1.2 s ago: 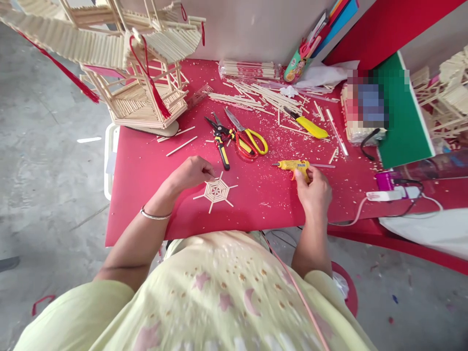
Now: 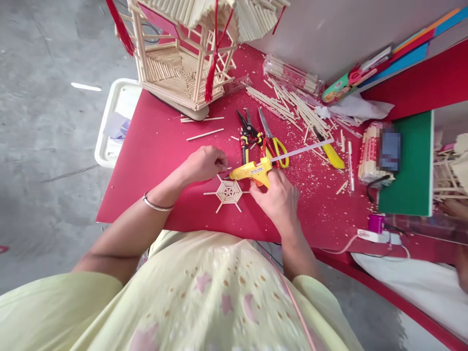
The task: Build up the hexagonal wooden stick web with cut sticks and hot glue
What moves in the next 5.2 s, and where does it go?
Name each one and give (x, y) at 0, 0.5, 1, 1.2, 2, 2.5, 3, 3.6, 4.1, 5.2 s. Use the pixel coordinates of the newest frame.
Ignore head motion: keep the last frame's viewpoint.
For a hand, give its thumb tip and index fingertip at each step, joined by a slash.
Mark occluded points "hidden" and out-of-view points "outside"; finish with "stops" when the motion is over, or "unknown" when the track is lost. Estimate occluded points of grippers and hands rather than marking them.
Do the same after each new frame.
yellow hot glue gun: (256, 172) (262, 173) (257, 172) (256, 175) (255, 189) (254, 189) (254, 190) (254, 190) (254, 190) (250, 187)
short cut wooden stick: (227, 169) (228, 172) (229, 173) (227, 176) (231, 187) (230, 187) stops
left hand: (224, 170)/(224, 172) (224, 171)/(224, 174) (221, 170)/(223, 173) (221, 172)/(224, 177) (224, 184)/(229, 190) stops
right hand: (257, 182)/(263, 177) (268, 183)/(273, 170) (266, 181)/(271, 169) (266, 183)/(269, 171) (268, 195)/(267, 181) (267, 195)/(265, 182) (267, 196)/(264, 182) (267, 197)/(264, 182) (270, 197)/(265, 183) (258, 195)/(260, 188)

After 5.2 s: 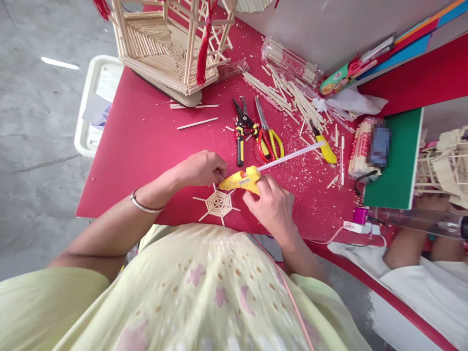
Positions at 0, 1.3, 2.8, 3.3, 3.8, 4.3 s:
yellow hot glue gun: (244, 180) (255, 186) (266, 183) (266, 183) (265, 188) (259, 197)
short cut wooden stick: (222, 176) (223, 180) (226, 183) (226, 184) (230, 182) (233, 172)
left hand: (215, 176)/(222, 181) (220, 178)/(222, 183) (220, 180)/(225, 185) (220, 181)/(225, 185) (227, 182)/(225, 183) (237, 176)/(229, 175)
right hand: (252, 188)/(254, 181) (269, 194)/(268, 192) (271, 194)/(272, 194) (272, 194)/(273, 193) (266, 197)/(271, 196) (262, 198)/(265, 194)

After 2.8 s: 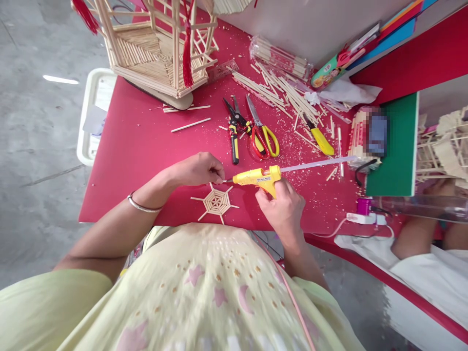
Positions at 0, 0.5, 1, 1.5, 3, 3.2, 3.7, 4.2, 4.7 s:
yellow hot glue gun: (261, 178) (261, 179) (261, 183) (255, 192) (253, 191) (254, 191) (255, 189) (275, 189) (278, 191)
short cut wooden stick: (222, 181) (222, 181) (226, 180) (228, 169) (228, 169) (228, 169) (228, 169) (223, 186) (222, 188)
left hand: (216, 179)/(221, 183) (216, 179)/(221, 184) (222, 180)/(221, 181) (232, 172)/(224, 173) (237, 174)/(223, 169) (237, 174)/(223, 169) (235, 174)/(223, 169) (223, 187)/(220, 184) (221, 187)/(219, 187)
right hand: (267, 189)/(268, 189) (268, 189)/(269, 188) (263, 192)/(267, 191) (258, 193)/(260, 189) (254, 191)/(259, 186) (254, 191)/(258, 186) (258, 192)/(262, 188) (274, 197)/(291, 193) (234, 199)/(231, 194)

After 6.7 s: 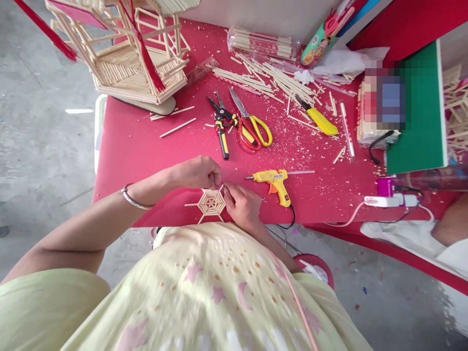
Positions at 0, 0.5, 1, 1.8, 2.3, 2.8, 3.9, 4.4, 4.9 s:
hexagonal wooden stick web: (211, 203) (211, 202) (211, 203) (212, 203) (211, 203) (211, 204) (212, 201) (209, 189) (208, 189)
left hand: (212, 187)/(216, 188) (208, 186)/(211, 189) (209, 189)/(214, 190) (210, 190)/(214, 189) (211, 191)/(215, 188) (211, 192)/(215, 189) (188, 201)/(190, 201) (189, 177)/(191, 177) (190, 174)/(191, 175)
right hand: (226, 191)/(223, 183) (226, 191)/(222, 182) (226, 190)/(222, 183) (227, 191)/(223, 184) (227, 191)/(222, 185) (227, 191)/(222, 187) (234, 208)/(232, 202) (225, 192)/(218, 180) (221, 189)/(214, 176)

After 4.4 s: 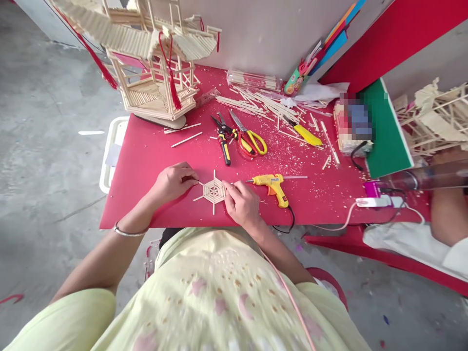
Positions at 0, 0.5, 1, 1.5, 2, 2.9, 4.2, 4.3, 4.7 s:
left hand: (196, 180)/(198, 181) (197, 177)/(198, 179) (197, 177)/(198, 180) (195, 178)/(198, 179) (212, 203)/(222, 192) stops
right hand: (229, 193)/(223, 182) (225, 191)/(219, 180) (227, 181)/(223, 177) (218, 180)/(220, 186) (217, 180)/(221, 186) (219, 180)/(222, 186) (222, 181)/(223, 187) (222, 180)/(223, 187) (219, 179)/(223, 185)

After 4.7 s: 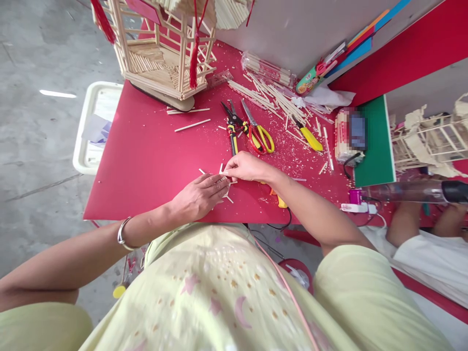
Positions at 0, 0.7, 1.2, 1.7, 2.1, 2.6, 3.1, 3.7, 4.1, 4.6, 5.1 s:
left hand: (218, 199)/(231, 189) (218, 198)/(230, 188) (219, 199)/(231, 189) (218, 199)/(231, 189) (219, 199)/(231, 189) (220, 199)/(232, 189) (221, 200)/(234, 190) (220, 200)/(236, 190) (220, 201)/(233, 192) (203, 178)/(209, 173) (203, 193)/(201, 187)
right hand: (226, 173)/(230, 181) (226, 174)/(230, 181) (229, 174)/(231, 181) (229, 174)/(229, 181) (230, 174)/(228, 180) (230, 174)/(228, 180) (229, 176)/(228, 180) (232, 176)/(229, 180) (231, 177)/(230, 182) (234, 175)/(230, 176) (266, 197)/(264, 189)

